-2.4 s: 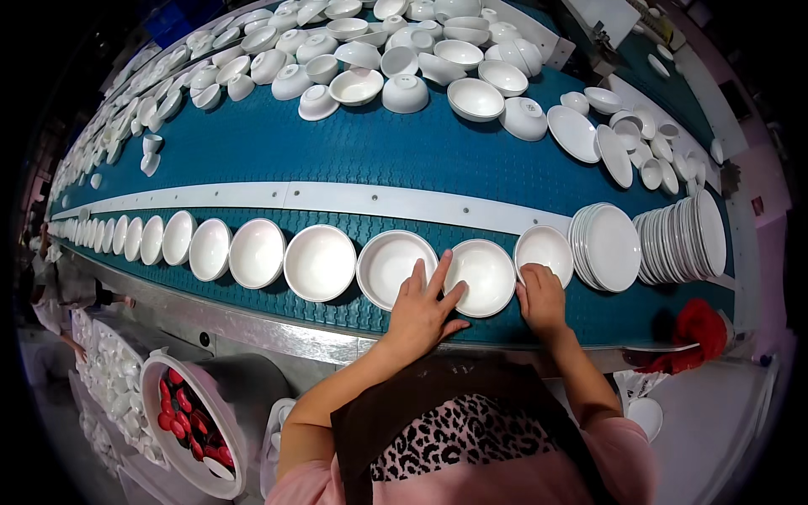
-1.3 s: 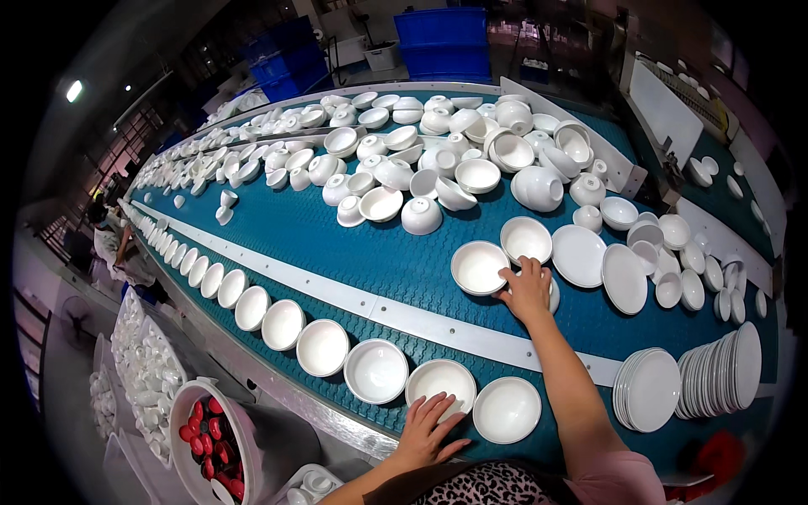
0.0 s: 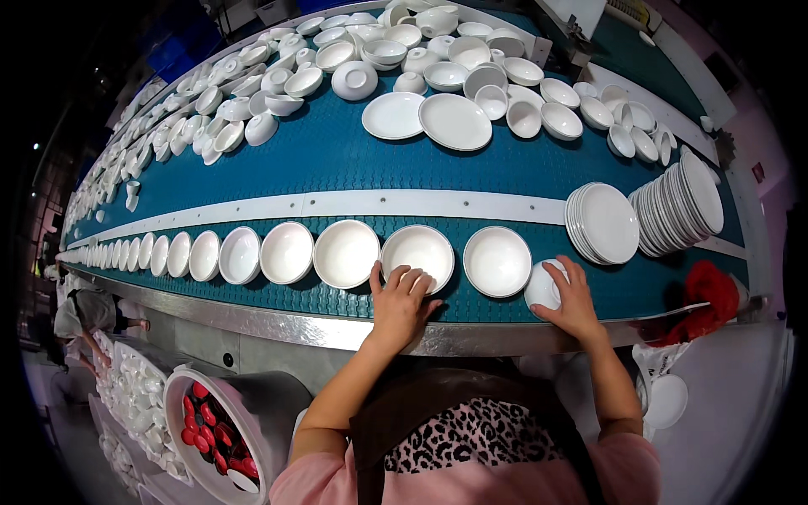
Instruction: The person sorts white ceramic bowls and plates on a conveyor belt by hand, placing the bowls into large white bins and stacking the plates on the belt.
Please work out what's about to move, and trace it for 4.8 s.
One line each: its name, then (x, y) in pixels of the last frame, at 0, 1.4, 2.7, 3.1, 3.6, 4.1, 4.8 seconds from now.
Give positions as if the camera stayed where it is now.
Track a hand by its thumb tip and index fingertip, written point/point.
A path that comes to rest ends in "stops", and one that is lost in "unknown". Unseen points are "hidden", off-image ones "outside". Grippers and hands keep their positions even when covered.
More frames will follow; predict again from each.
white ceramic bowl: (547, 285) (544, 261) stops
white flat plate: (394, 115) (376, 107) (595, 195) hidden hidden hidden hidden
white flat plate: (454, 121) (420, 137) (630, 176) (704, 233) (730, 212) stops
white ceramic bowl: hidden hidden (544, 122) (501, 129) (532, 166) (599, 250) (613, 239)
white ceramic bowl: hidden (545, 126) (545, 126) (522, 103) (555, 150) (630, 248) (641, 232)
white ceramic bowl: hidden hidden hidden hidden (630, 149) (594, 126) (657, 211)
white ceramic bowl: hidden hidden hidden hidden (653, 143) (621, 150) (680, 221)
left hand: (435, 304)/(429, 278) (393, 130)/(333, 107) (556, 158)/(558, 173) (536, 133)/(526, 108) (564, 171)/(555, 168) (617, 283)/(616, 272) (608, 257)/(595, 246)
right hand: (535, 309)/(547, 266) (564, 249)/(564, 237) (601, 192)/(599, 178) (698, 258)/(705, 253) (633, 169)/(635, 152) (593, 141)/(594, 150) (667, 232)/(662, 226)

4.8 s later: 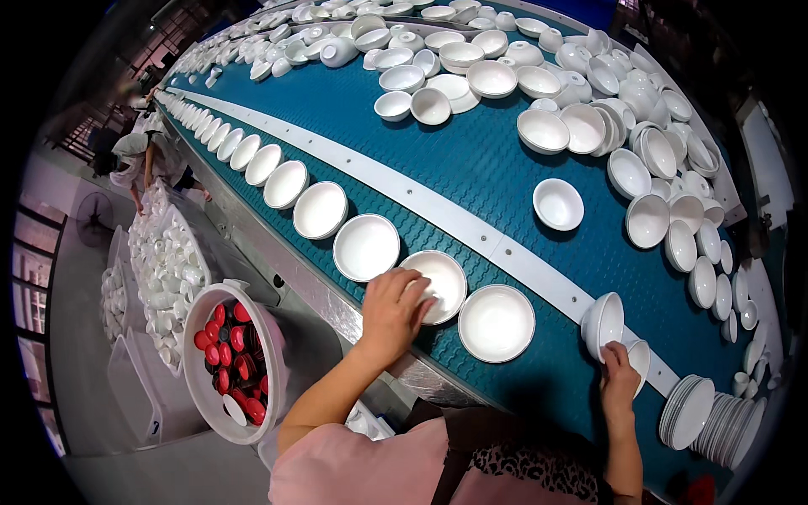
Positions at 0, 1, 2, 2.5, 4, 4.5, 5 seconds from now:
white ceramic bowl: (366, 247) (319, 235) hidden hidden hidden hidden hidden
white ceramic bowl: (432, 287) (424, 270) (424, 270) hidden hidden hidden hidden
white ceramic bowl: (603, 326) (550, 362) (550, 362) hidden hidden hidden hidden
white ceramic bowl: (635, 366) (593, 398) (593, 398) hidden hidden hidden hidden
white ceramic bowl: hidden (669, 244) (524, 246) (362, 214) hidden hidden hidden
white flat plate: (452, 92) (452, 92) (452, 92) (452, 92) (528, 177) (714, 445) (719, 484)
white ceramic bowl: hidden hidden hidden hidden (650, 401) (676, 476) hidden
left hand: (440, 310)/(423, 283) (311, 259)/(309, 246) (336, 499)/(331, 499) (406, 167)/(410, 154) (516, 157)/(511, 142) (688, 457)/(693, 466) (696, 396)/(690, 389)
right hand: (609, 364)/(604, 351) (625, 294)/(635, 272) (544, 275)/(536, 262) (388, 261)/(386, 238) (617, 430)/(634, 426) (706, 441)/(711, 424) unknown

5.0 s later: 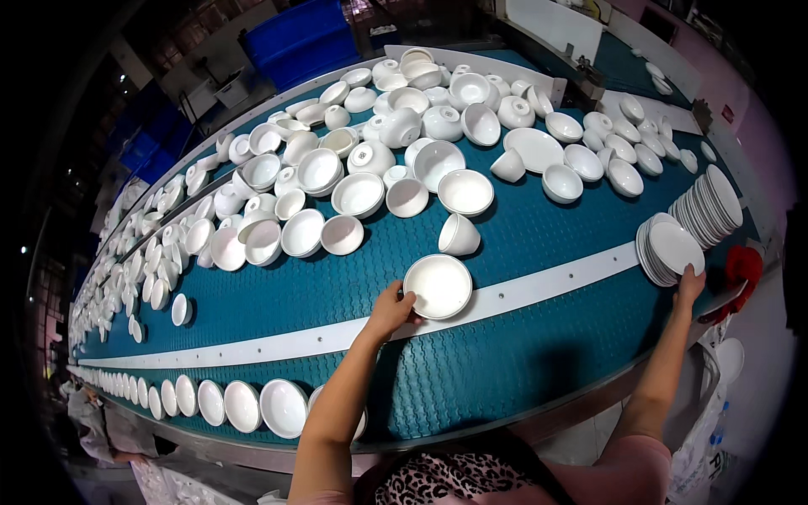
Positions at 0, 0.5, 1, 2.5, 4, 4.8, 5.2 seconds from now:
white flat plate: (675, 247) (705, 198) stops
white ceramic bowl: (438, 287) (559, 281) (680, 203) stops
white ceramic bowl: (303, 232) (289, 238) (276, 274) (562, 327) (578, 319) hidden hidden
white ceramic bowl: (263, 242) (263, 242) (256, 294) (591, 308) (591, 308) (591, 308) hidden
white ceramic bowl: hidden hidden hidden (566, 132) (636, 281) (647, 267) hidden
white ceramic bowl: hidden hidden hidden (612, 145) (590, 155) (647, 265) (647, 265)
white ceramic bowl: hidden hidden hidden (644, 158) (614, 167) (648, 281) (648, 281)
white flat plate: (533, 150) (533, 150) (533, 150) (533, 150) (533, 150) (533, 150) (494, 152)
left hand: (414, 292)/(414, 289) (301, 268)/(291, 244) (287, 297)/(271, 295) (573, 368)/(548, 339) (621, 327)/(623, 316) (650, 262)/(646, 241) (496, 185)/(485, 170)
right hand: (689, 263)/(696, 261) (552, 322)/(551, 296) (601, 232)/(603, 208) (561, 168)/(560, 152) (589, 176)/(589, 171) (643, 191)/(642, 177) (642, 158)/(643, 155)

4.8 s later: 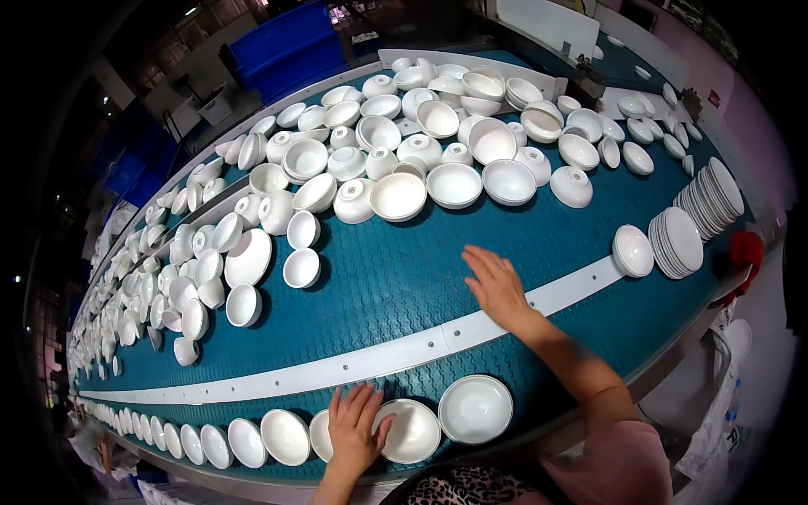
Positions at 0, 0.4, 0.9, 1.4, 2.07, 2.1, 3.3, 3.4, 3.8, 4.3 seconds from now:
white ceramic bowl: (633, 250) (633, 250) (633, 250) (633, 250) (633, 250) (633, 250) (658, 209) (663, 208) (649, 230) (600, 277)
white flat plate: (247, 258) (245, 258) (278, 278) (555, 248) (705, 221) (702, 219) (708, 183) stops
white ceramic bowl: (509, 182) (497, 183) (449, 176) (457, 223) (466, 284) (466, 284) (589, 266) (604, 268) (630, 254) (643, 244)
white ceramic bowl: (454, 184) (454, 184) (450, 189) (461, 231) (473, 287) (473, 287) (592, 266) (607, 268) (626, 258) (645, 246)
white ceramic bowl: (398, 197) (398, 197) (398, 197) (398, 197) (376, 221) (383, 224) (617, 249) (633, 249) (654, 228) (667, 219)
left hand: (391, 419)/(379, 393) (264, 285)/(256, 269) (280, 305)/(278, 303) (540, 295)/(554, 285) (374, 241)/(355, 235) (382, 237)/(362, 232) (604, 249)/(585, 234) (618, 249)/(601, 234) (638, 227)/(622, 223) (655, 220)/(636, 222)
right hand: (470, 282)/(466, 257) (509, 208)/(513, 201) (460, 216)/(454, 198) (588, 232)/(568, 224) (714, 228)/(718, 227) (714, 229)/(718, 228) (683, 208)/(680, 204) (690, 202)/(689, 194) (693, 190)/(687, 179) (640, 148)/(640, 141)

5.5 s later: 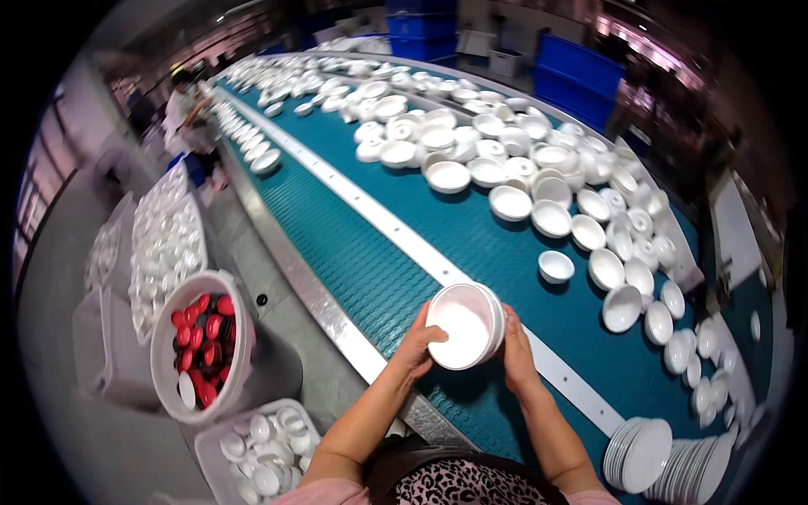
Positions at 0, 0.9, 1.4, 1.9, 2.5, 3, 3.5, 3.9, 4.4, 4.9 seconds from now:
white ceramic bowl: (466, 326) (267, 495) hidden hidden hidden hidden hidden hidden hidden hidden
white ceramic bowl: (472, 324) (278, 487) hidden hidden hidden hidden hidden hidden hidden hidden
white ceramic bowl: (478, 324) (284, 482) hidden hidden hidden hidden hidden hidden hidden hidden
white ceramic bowl: (468, 326) (269, 492) hidden hidden hidden hidden hidden hidden hidden hidden
white ceramic bowl: (461, 327) (258, 499) hidden hidden hidden hidden hidden hidden hidden hidden
white ceramic bowl: hidden hidden hidden (637, 343) (637, 343) (590, 387) (564, 468) stops
white ceramic bowl: hidden hidden hidden (654, 377) (654, 377) (604, 417) (586, 503) stops
white ceramic bowl: hidden hidden hidden (675, 426) (675, 426) (675, 426) (675, 426) (652, 442) outside outside
white ceramic bowl: hidden hidden hidden hidden (689, 395) (689, 395) (689, 395) (689, 395) (689, 395) (658, 370)
white ceramic bowl: hidden hidden hidden hidden (699, 418) (699, 418) (699, 418) (699, 418) (699, 418) (676, 383)
left hand: (447, 335)/(450, 296) (265, 503)/(272, 497) (210, 452)/(212, 447) unknown
right hand: (512, 316)/(499, 303) (467, 400)/(473, 382) (499, 406)/(497, 391) (578, 504)/(575, 500) (596, 504)/(597, 503) (593, 504)/(592, 500) outside outside outside outside

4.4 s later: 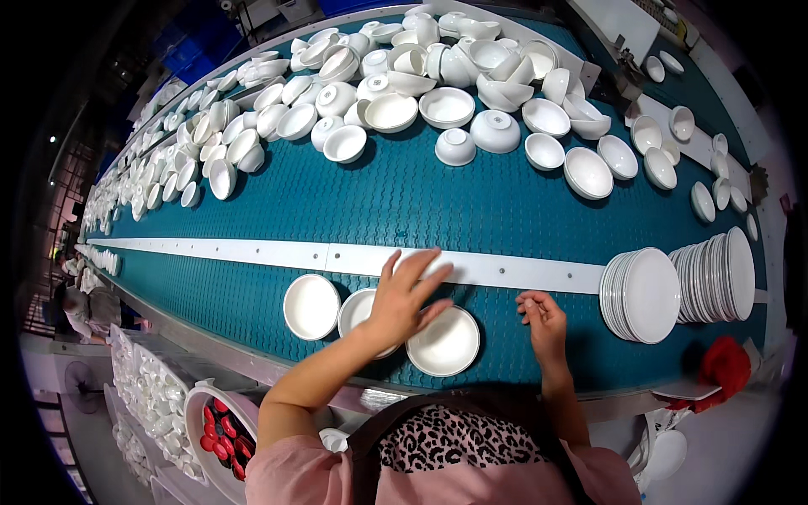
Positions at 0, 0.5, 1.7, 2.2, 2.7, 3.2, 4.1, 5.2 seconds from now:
white ceramic bowl: (391, 112) (371, 127) (518, 318) (498, 321) (498, 321) (498, 321) hidden hidden
white ceramic bowl: (447, 107) (423, 116) (576, 323) (561, 331) (561, 331) (561, 331) (561, 331) hidden
white ceramic bowl: (587, 173) (587, 173) (576, 168) (625, 317) (599, 328) (607, 317) stops
white ceramic bowl: (617, 157) (617, 157) (615, 174) (642, 323) (625, 329) (627, 320) (654, 314) (654, 314)
white ceramic bowl: hidden hidden hidden (660, 172) (633, 159) (677, 300) (670, 310) (670, 310)
white bowl with food stain: hidden hidden hidden (691, 165) (691, 165) (691, 165) (691, 201) (704, 236)
white ceramic bowl: hidden hidden hidden (693, 201) (693, 201) (693, 201) (678, 208) (660, 202)
left hand: (445, 303)/(454, 263) (402, 142)/(402, 130) (553, 357)/(553, 336) (591, 359)/(601, 333) (589, 359)/(591, 346) (628, 352)/(633, 340) (659, 223)/(646, 224) (687, 244)/(677, 223)
right hand: (528, 301)/(522, 296) (552, 305)/(548, 301) (580, 197)/(578, 186) (616, 341)/(619, 331) (618, 174)/(619, 166) (657, 325)/(661, 323) (673, 215)/(670, 211) (704, 234)/(695, 225)

